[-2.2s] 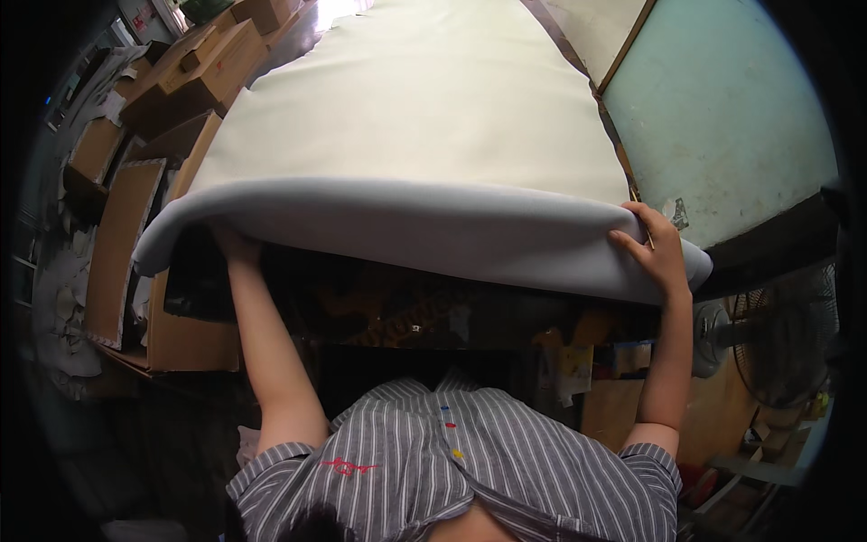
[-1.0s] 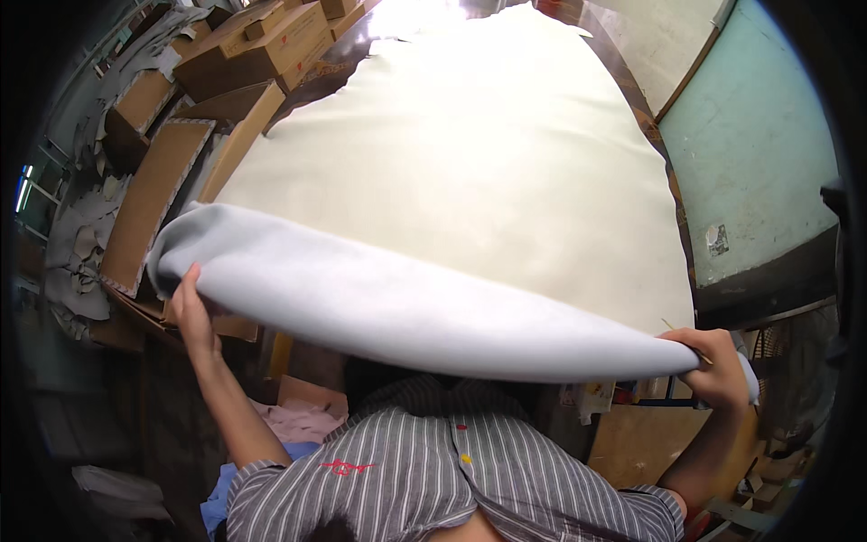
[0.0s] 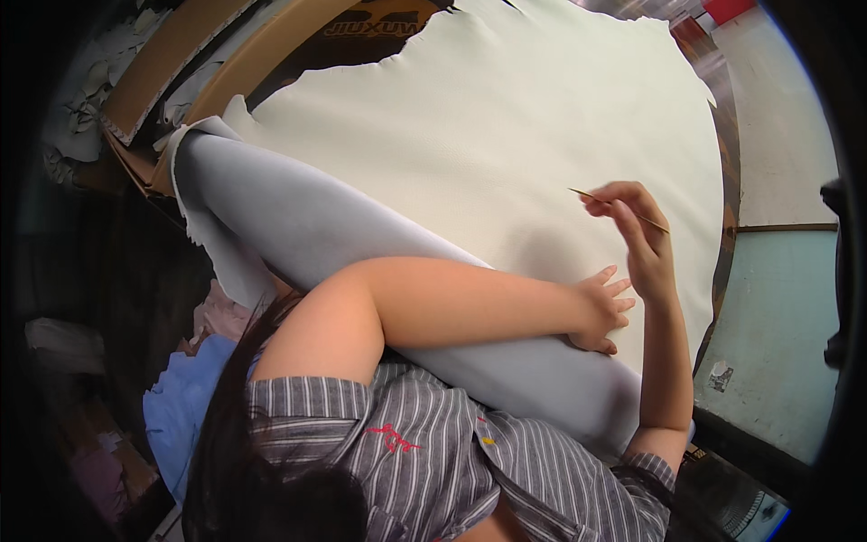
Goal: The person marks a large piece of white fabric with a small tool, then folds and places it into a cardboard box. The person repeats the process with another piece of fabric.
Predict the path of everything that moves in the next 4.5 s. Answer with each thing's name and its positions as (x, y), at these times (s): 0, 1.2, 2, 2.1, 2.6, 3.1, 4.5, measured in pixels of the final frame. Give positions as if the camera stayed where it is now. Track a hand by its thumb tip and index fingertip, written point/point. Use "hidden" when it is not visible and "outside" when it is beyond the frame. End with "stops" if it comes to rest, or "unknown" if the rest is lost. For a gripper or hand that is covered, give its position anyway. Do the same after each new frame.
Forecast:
large white fabric sheet with grey backing: (494, 210) (494, 210) (494, 210) (494, 210) (494, 210) (494, 210) (488, 192)
thin gold marking pen: (618, 210) (321, 90) (443, 72) (465, 65) (472, 17) (457, 53) (570, 84)
left hand: (611, 353)/(624, 319) (602, 343)/(614, 311) (603, 352)/(620, 322) (602, 353)/(618, 324) (603, 357)/(615, 331) (599, 361)/(607, 338) (434, 79)/(390, 63)
right hand: (617, 201)/(593, 198) (298, 105)/(306, 112) (423, 70)/(432, 89) (448, 60)/(454, 82) (453, 12)/(454, 26) (435, 53)/(437, 70) (565, 70)/(545, 75)

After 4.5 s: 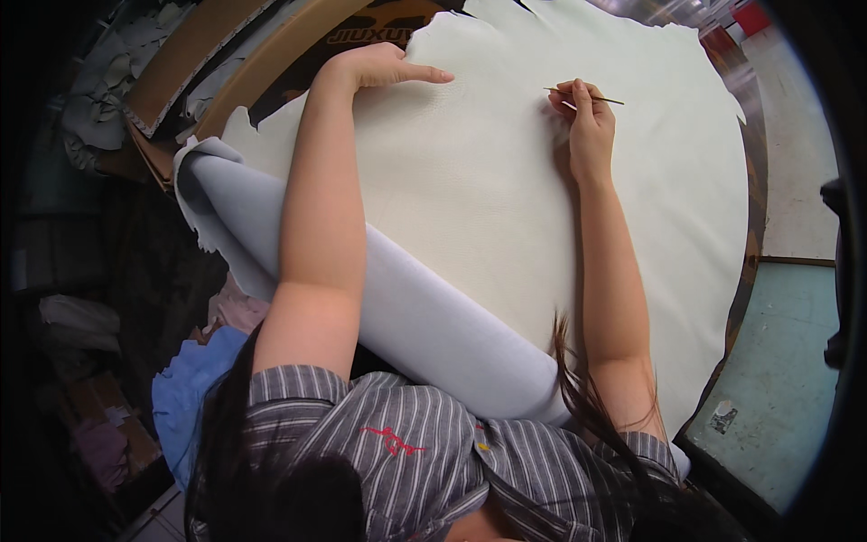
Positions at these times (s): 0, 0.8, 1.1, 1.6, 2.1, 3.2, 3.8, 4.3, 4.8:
large white fabric sheet with grey backing: (494, 210) (515, 186) (520, 181) (516, 175) (511, 172) (566, 217) stops
thin gold marking pen: (585, 96) (482, 48) (543, 43) (584, 35) (552, 26) (694, 205) (704, 246) (729, 314) (722, 303)
left hand: (440, 90)/(397, 71) (444, 68)/(424, 30) (440, 64)/(422, 27) (437, 64)/(422, 27) (437, 63)/(420, 27) (427, 43)/(413, 22) stops
right hand: (580, 81)/(559, 86) (470, 44)/(465, 58) (527, 33)/(521, 49) (572, 23)/(567, 36) (539, 15)/(533, 27) (694, 197)/(681, 195) (703, 238)/(689, 238) (730, 301)/(720, 297) (723, 294)/(712, 292)

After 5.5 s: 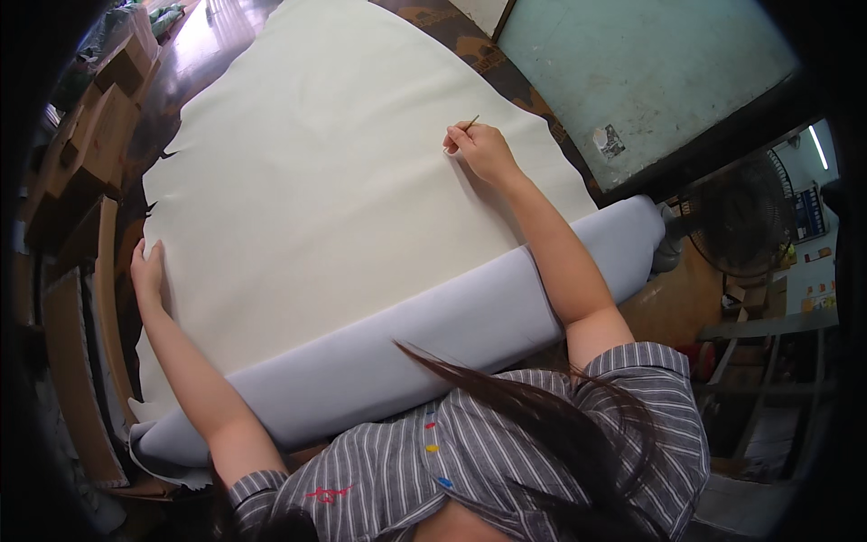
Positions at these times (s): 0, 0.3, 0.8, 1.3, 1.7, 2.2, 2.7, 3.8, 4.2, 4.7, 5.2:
thin gold marking pen: (463, 131) (452, 79) (423, 84) (373, 90) (376, 72) (378, 52) (352, 55) (388, 44) (343, 84) stops
right hand: (456, 125)/(453, 144) (441, 74)/(429, 85) (414, 76)/(414, 95) (362, 83)/(362, 101) (366, 66)/(367, 82) (372, 46)/(366, 61) (345, 52)/(346, 68) (379, 40)/(377, 54) (327, 82)/(331, 102) (326, 83)/(333, 103) (328, 88)/(333, 111)

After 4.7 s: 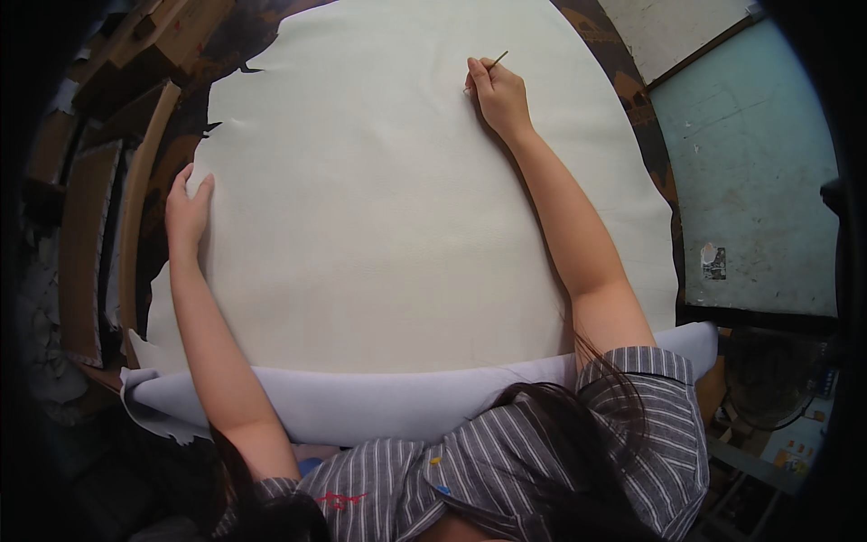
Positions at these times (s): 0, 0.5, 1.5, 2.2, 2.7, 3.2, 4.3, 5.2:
large white fabric sheet with grey backing: (413, 210) (413, 210) (413, 210) (413, 210) (413, 210) (413, 210) (366, 217) (411, 216)
thin gold marking pen: (488, 70) (492, 80) (522, 72) (505, 69) (503, 63) (488, 34) (446, 66) (428, 167)
right hand: (470, 60)/(468, 85) (473, 69)/(467, 96) (513, 59)/(498, 77) (489, 58)/(488, 82) (490, 55)/(487, 81) (477, 23)/(462, 26) (436, 61)/(424, 60) (415, 166)/(405, 175)

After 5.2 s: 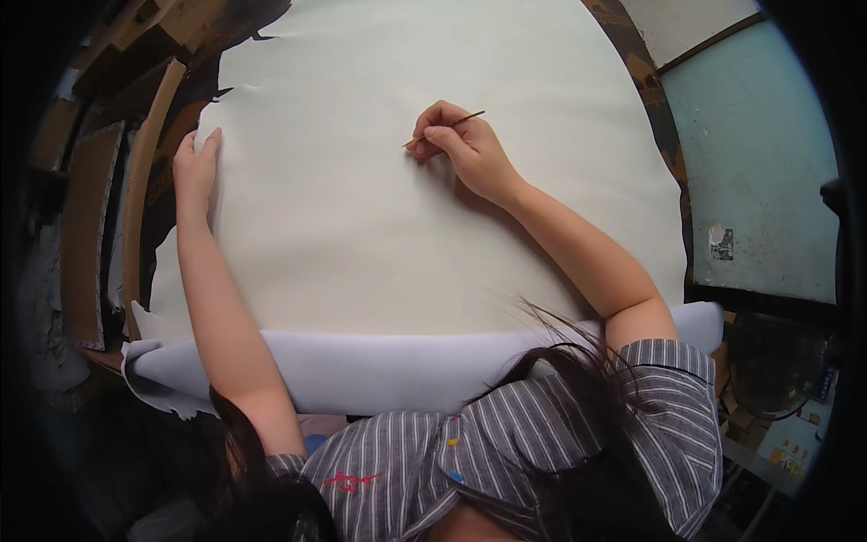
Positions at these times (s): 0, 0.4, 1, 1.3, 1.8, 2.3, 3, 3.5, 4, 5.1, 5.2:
large white fabric sheet with grey backing: (427, 176) (454, 191) (507, 210) (515, 231) (491, 216) (523, 251) (537, 274) hidden hidden hidden hidden
thin gold marking pen: (444, 129) (591, 123) (643, 336) (636, 321) (607, 368) (617, 327) (639, 363) (637, 170) (617, 205) (612, 239) (606, 243)
left hand: (215, 130)/(203, 134) (214, 128)/(204, 129) (212, 130)/(185, 117) (381, 149)/(374, 115) (409, 177)/(401, 135) (627, 436)/(635, 422) unknown
right hand: (431, 127)/(421, 136) (582, 116)/(564, 113) (636, 329)/(634, 312) (630, 316)/(628, 298) (583, 373)/(594, 365) (628, 360)/(618, 333) (641, 396)/(635, 357) (637, 158)/(626, 133) (601, 203)/(598, 207) (595, 241)/(597, 243) (592, 244)/(594, 248)

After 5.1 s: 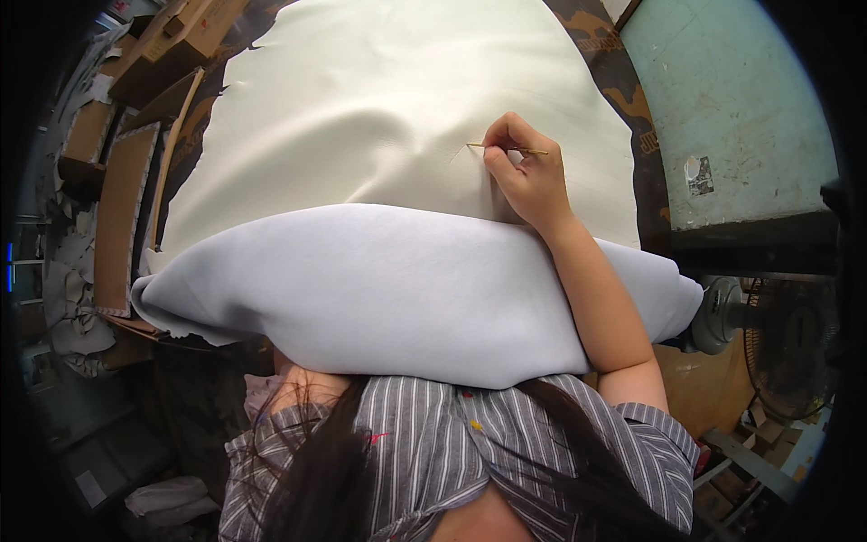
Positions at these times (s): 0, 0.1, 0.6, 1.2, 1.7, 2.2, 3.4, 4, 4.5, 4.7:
large white fabric sheet with grey backing: hidden hidden hidden hidden hidden hidden hidden (390, 175) (369, 202) (360, 200)
thin gold marking pen: (508, 149) (500, 153) (492, 74) (473, 132) (489, 91) (368, 50) (534, 107) (536, 294) (554, 305) (555, 304)
right hand: (487, 153)/(490, 155) (483, 155)/(486, 159) (474, 66)/(474, 52) (438, 157)/(473, 84) (469, 81)/(470, 59) (374, 48)/(363, 52) (526, 109)/(527, 88) (508, 366)/(513, 294) (565, 351)/(539, 314) (572, 348)/(540, 313)

